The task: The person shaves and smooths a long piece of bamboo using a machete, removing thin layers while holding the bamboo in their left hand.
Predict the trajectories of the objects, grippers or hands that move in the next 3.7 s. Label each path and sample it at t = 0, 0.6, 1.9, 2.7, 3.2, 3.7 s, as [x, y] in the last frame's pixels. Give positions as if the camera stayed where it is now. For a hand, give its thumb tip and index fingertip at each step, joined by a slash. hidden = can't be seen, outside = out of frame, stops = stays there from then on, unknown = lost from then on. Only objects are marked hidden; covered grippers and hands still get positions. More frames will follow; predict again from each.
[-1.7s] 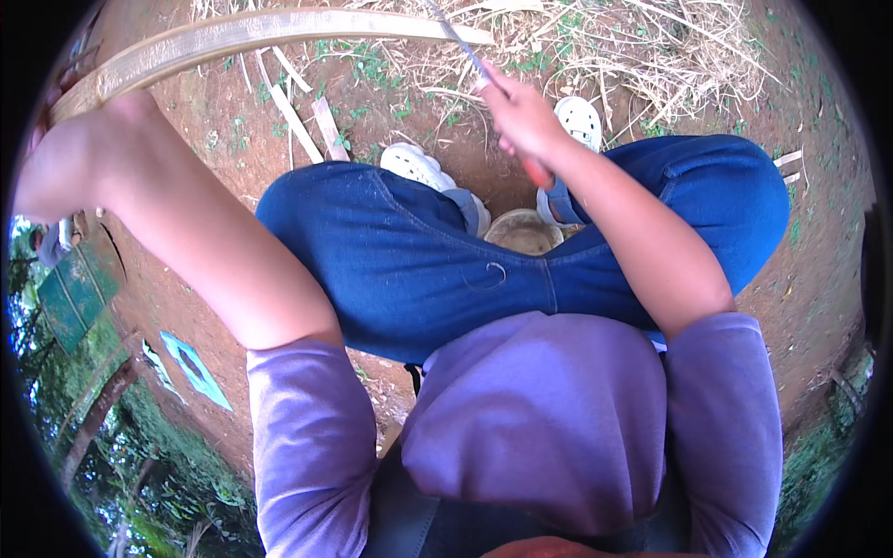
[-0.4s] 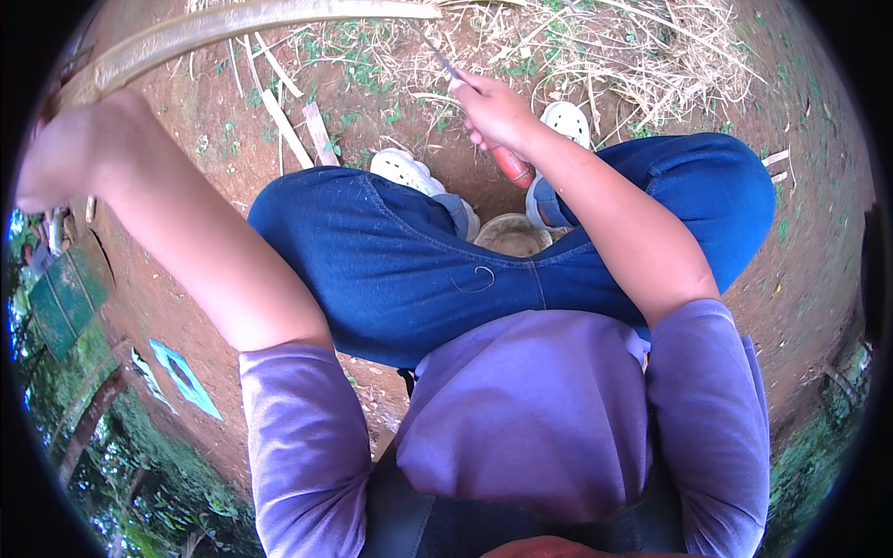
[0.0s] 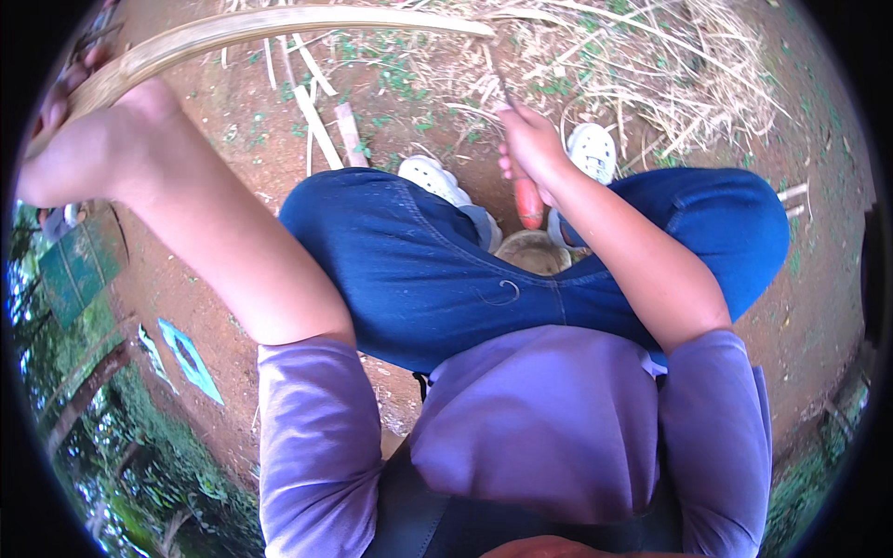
long bamboo strip: [230, 28] [153, 64] [191, 55] [208, 53] [206, 53] [213, 40]
machete with orange handle: [504, 91] [319, 97] [357, 104] [397, 94] [411, 70] [451, 75]
right hand: [499, 109]/[504, 103] [429, 239]/[393, 129] [449, 209]/[412, 105] [453, 191]/[427, 115] [460, 147]/[439, 89] [459, 132]/[448, 86]

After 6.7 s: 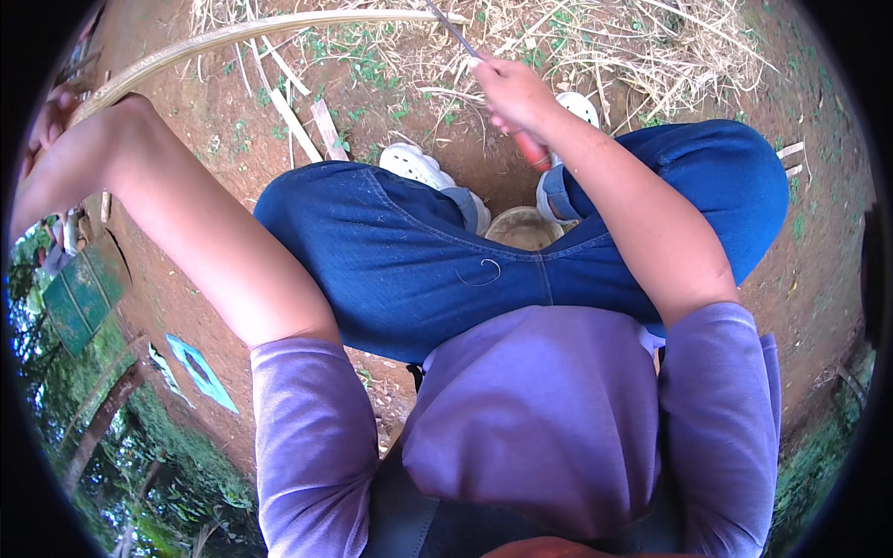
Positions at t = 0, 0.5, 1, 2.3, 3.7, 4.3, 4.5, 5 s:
long bamboo strip: hidden hidden [189, 42] hidden hidden hidden hidden [94, 82]
machete with orange handle: [472, 53] [446, 56] [495, 66] outside outside outside outside outside
right hand: [470, 69]/[469, 59] [453, 76]/[455, 56] [482, 69]/[487, 86] outside outside outside [312, 4]/outside outside

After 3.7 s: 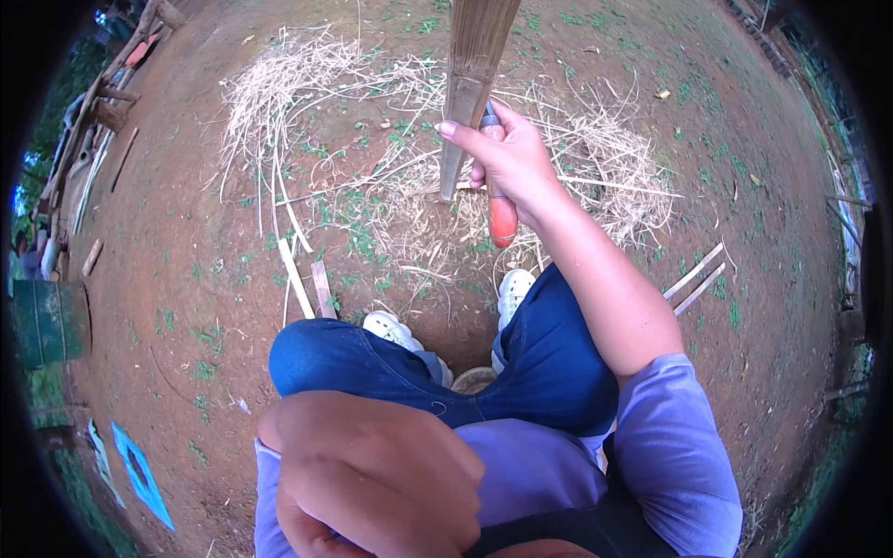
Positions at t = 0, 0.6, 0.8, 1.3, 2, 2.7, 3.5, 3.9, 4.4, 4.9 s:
long bamboo strip: [473, 63] [241, 105] [229, 140] [240, 173] [206, 241] [240, 265] [259, 271] [259, 273] [246, 268] [215, 294]
machete with orange handle: [491, 119] [396, 122] [390, 136] [431, 133] [369, 230] [334, 270] [294, 333] [284, 361] [294, 327] [284, 297]
left hand: outside [267, 162]/[268, 80] [264, 193]/[283, 109] [214, 149]/[206, 124] [78, 298]/[60, 217] [77, 441]/[80, 344] [98, 477]/[73, 387] [87, 480]/[62, 405] unknown
right hand: [443, 130]/[461, 124] [372, 195]/[395, 143] [374, 202]/[387, 151] [408, 174]/[428, 149] [394, 311]/[385, 253] [404, 342]/[380, 288] [430, 388]/[380, 320] [423, 369]/[378, 302] [429, 410]/[369, 336] [408, 390]/[369, 326]

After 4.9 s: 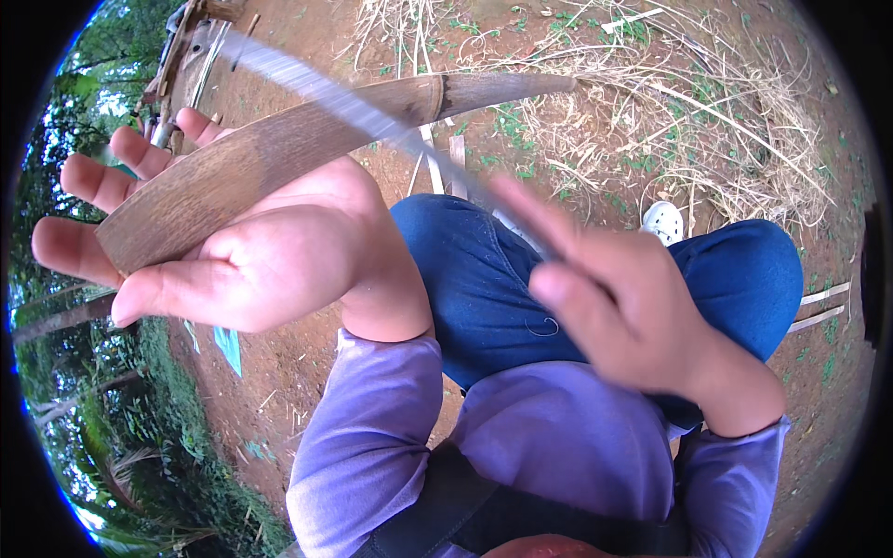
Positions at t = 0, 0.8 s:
long bamboo strip: [314, 133] [360, 109]
machete with orange handle: [405, 139] [400, 187]
left hand: [123, 320]/[64, 255] [111, 328]/[90, 232]

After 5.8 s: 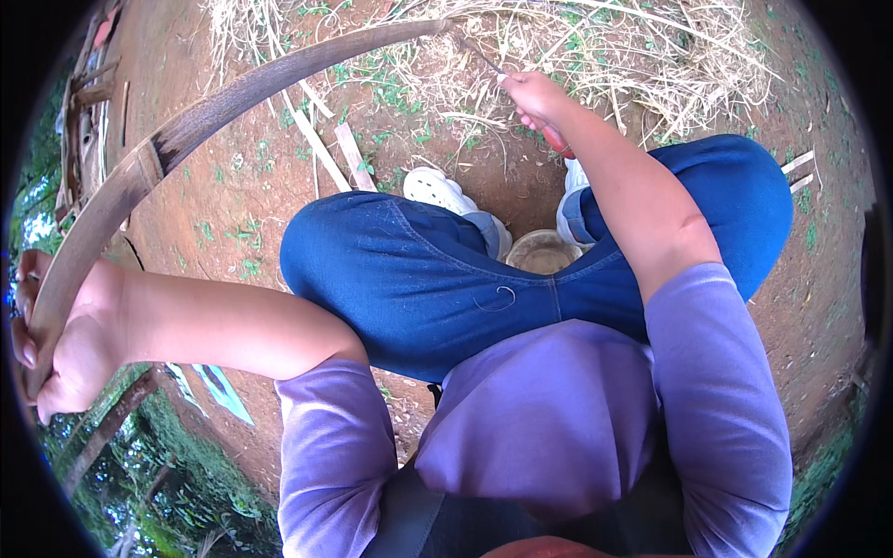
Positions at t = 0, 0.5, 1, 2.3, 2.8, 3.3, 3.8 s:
long bamboo strip: hidden hidden hidden [166, 162] [182, 133] [172, 142] [150, 155]
machete with orange handle: [497, 70] [420, 40] [413, 93] [368, 101] [273, 194] [346, 84] [289, 132]
right hand: [496, 78]/[496, 83] [425, 61]/[428, 50] [435, 164]/[392, 88] [463, 219]/[381, 125] [463, 238]/[375, 155] [461, 176]/[395, 116] [448, 183]/[380, 122]

